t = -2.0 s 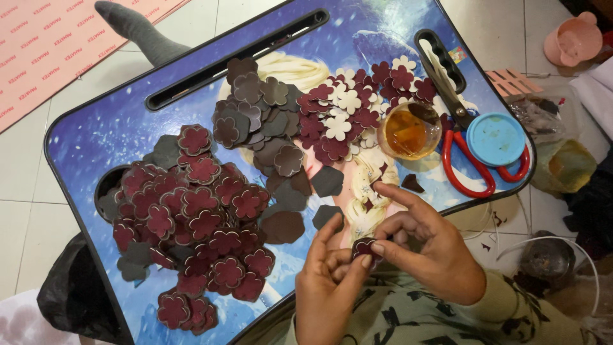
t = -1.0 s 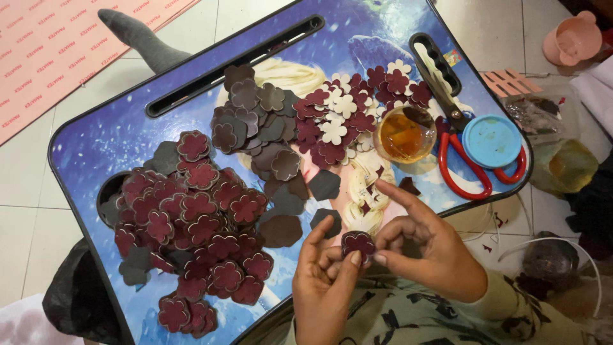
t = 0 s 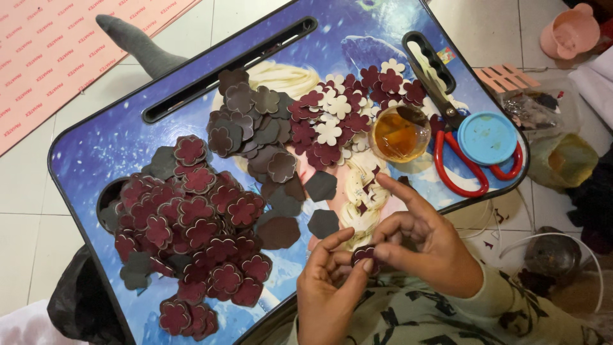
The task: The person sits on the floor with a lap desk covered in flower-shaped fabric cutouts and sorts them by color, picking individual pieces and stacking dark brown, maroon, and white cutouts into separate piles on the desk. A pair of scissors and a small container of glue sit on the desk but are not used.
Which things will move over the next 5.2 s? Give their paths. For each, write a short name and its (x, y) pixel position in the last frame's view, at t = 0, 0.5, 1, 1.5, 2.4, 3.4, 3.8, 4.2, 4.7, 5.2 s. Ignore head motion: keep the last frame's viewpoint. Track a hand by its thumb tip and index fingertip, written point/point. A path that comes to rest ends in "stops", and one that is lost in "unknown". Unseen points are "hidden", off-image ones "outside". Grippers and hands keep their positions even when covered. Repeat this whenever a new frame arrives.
maroon flower cutout with white back: hidden (325, 258) hidden hidden hidden hidden (350, 226) (359, 234) (360, 237) (363, 246)
left hand: (367, 263)/(351, 232) (368, 263)/(350, 233) (380, 263)/(360, 233) (249, 269)/(230, 253) (341, 145)/(317, 118) (327, 216)/(313, 191) (340, 232)/(322, 200) (351, 245)/(333, 203) (349, 244)/(318, 199) (348, 249)/(316, 203)
right hand: (382, 250)/(381, 180) (377, 254)/(379, 182) (385, 253)/(383, 187) (388, 244)/(386, 187) (424, 218)/(417, 190) (382, 182)/(407, 144) (403, 231)/(406, 203) (392, 245)/(369, 230) (392, 248)/(366, 232) (391, 240)/(387, 228)

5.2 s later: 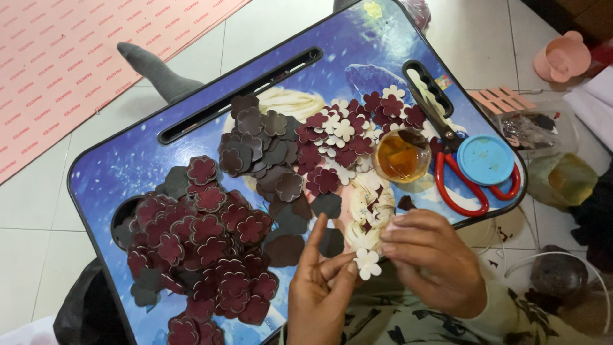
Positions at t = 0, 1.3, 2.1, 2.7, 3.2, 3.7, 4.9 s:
maroon flower cutout with white back: (368, 264) (390, 261) (378, 298) (375, 297) (373, 294) (371, 293) (372, 290)
small dark polygon backing piece: (330, 242) (363, 281) (367, 302) (363, 299) (369, 293) stops
left hand: (352, 266)/(321, 221) (351, 282)/(353, 261) (354, 297)/(337, 246) (355, 293)/(335, 245) (367, 296)/(331, 243) (365, 296)/(331, 247) (363, 296)/(316, 244)
right hand: (395, 257)/(390, 245) (410, 259)/(400, 224) (393, 294)/(364, 241) (388, 291)/(363, 237) (394, 276)/(373, 230) (391, 286)/(368, 236) (385, 290)/(369, 232)

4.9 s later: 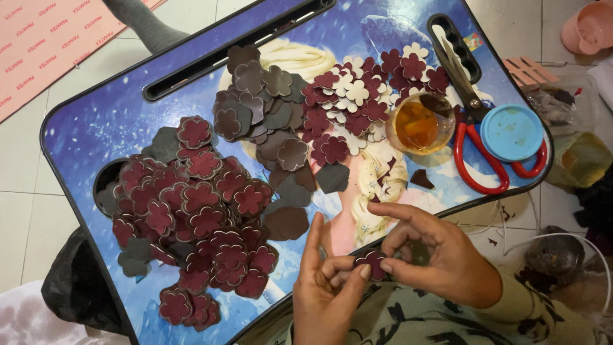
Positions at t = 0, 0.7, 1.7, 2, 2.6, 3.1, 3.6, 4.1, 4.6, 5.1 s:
maroon flower cutout with white back: (373, 265) (374, 261) (354, 259) (279, 247) hidden hidden hidden hidden hidden hidden
maroon flower cutout with white back: hidden hidden hidden hidden hidden hidden (339, 207) (358, 228) (358, 236) (358, 240)
small dark polygon backing piece: (371, 265) (373, 262) (354, 261) (279, 249) hidden hidden hidden hidden hidden hidden
left hand: (363, 271)/(316, 217) (375, 273)/(322, 215) (342, 276)/(297, 222) (276, 255)/(248, 229) (334, 173)/(328, 145) (331, 168)/(322, 151) (327, 209)/(325, 200) (341, 235)/(317, 196) (345, 239)/(312, 195) (343, 240)/(310, 194)
right hand: (387, 267)/(373, 207) (388, 256)/(378, 203) (369, 264)/(370, 201) (392, 219)/(405, 174) (397, 173)/(420, 129) (382, 174)/(408, 128) (395, 190)/(422, 158) (394, 249)/(378, 230) (392, 252)/(372, 234) (383, 254)/(367, 238)

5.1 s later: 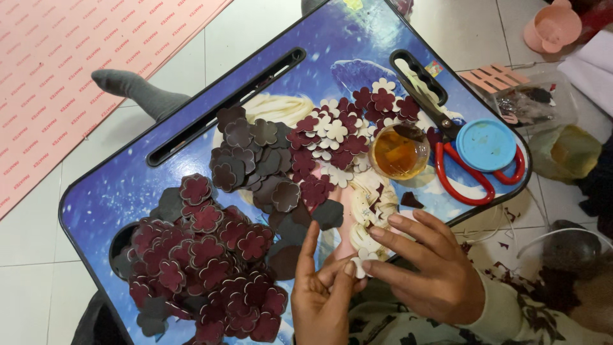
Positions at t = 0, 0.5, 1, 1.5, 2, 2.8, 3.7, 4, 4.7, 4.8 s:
maroon flower cutout with white back: (363, 264) (368, 272) (374, 273) (374, 257) (381, 259) (373, 288) (369, 286) stops
brown polygon backing piece: (284, 263) (284, 263) (284, 263) (319, 267) (351, 271) (358, 292) (358, 290) (361, 287) stops
left hand: (349, 265)/(312, 224) (353, 272)/(313, 230) (343, 274)/(336, 258) (303, 257)/(294, 250) (341, 269)/(330, 234) (353, 285)/(326, 234) (363, 294)/(321, 232) (361, 287)/(321, 233) stops
right hand: (389, 275)/(369, 262) (400, 267)/(390, 251) (394, 270)/(390, 233) (390, 260)/(386, 223) (393, 257)/(386, 215) (384, 288)/(351, 229) (377, 288)/(346, 231) (384, 279)/(363, 219) (387, 279)/(370, 219) (387, 276)/(371, 217)

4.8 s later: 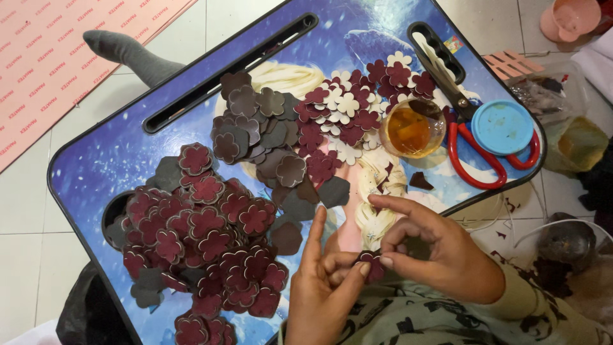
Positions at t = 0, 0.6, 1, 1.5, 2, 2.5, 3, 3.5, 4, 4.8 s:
maroon flower cutout with white back: (370, 265) (370, 254) (369, 249) (370, 251) (367, 254) hidden hidden hidden hidden hidden
brown polygon backing piece: (368, 264) (369, 253) (367, 248) (369, 251) (367, 255) hidden hidden hidden hidden hidden
left hand: (362, 267)/(319, 211) (365, 267)/(308, 209) (358, 263)/(285, 208) (358, 262)/(285, 209) (358, 266)/(287, 212) (233, 258)/(199, 251) (315, 175)/(292, 143) (310, 179)/(297, 158) (320, 176)/(305, 161) (331, 213)/(330, 199)
right hand: (387, 260)/(375, 200) (385, 256)/(377, 194) (384, 251)/(382, 188) (383, 258)/(377, 188) (381, 260)/(377, 187) (407, 184)/(421, 142) (385, 172)/(409, 133) (394, 180)/(415, 145) (410, 245)/(414, 214) (402, 260)/(387, 237)

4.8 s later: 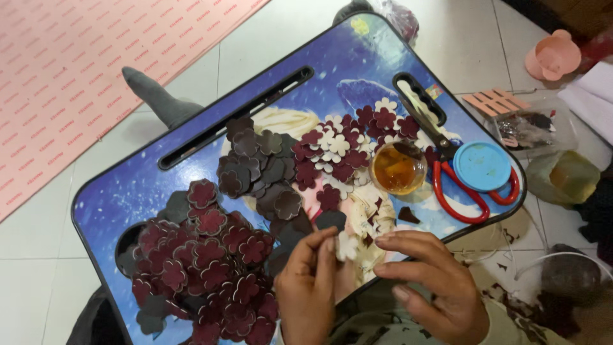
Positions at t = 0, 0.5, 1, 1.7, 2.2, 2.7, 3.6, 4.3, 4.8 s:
maroon flower cutout with white back: (346, 246) (357, 284) (360, 286) (363, 287) (368, 294) (398, 275) (397, 270) (410, 326) (435, 321)
dark gray hexagonal backing piece: (331, 221) (331, 221) (331, 221) (331, 221) (331, 221) (331, 221) (351, 241) (367, 252) (416, 205)
left hand: (330, 242)/(330, 229) (346, 277)/(326, 243) (347, 276)/(324, 242) (348, 276)/(326, 244) (357, 278)/(340, 246) (361, 290)/(352, 280) (336, 246)/(334, 243) (353, 253)/(353, 252) (380, 210)/(379, 197)
right hand: (398, 290)/(383, 267) (386, 291)/(361, 277) (392, 300)/(368, 284) (410, 289)/(389, 279) (379, 289)/(377, 267) (416, 274)/(415, 236) (412, 270)/(409, 227) (426, 315)/(415, 301) (449, 319)/(438, 301)

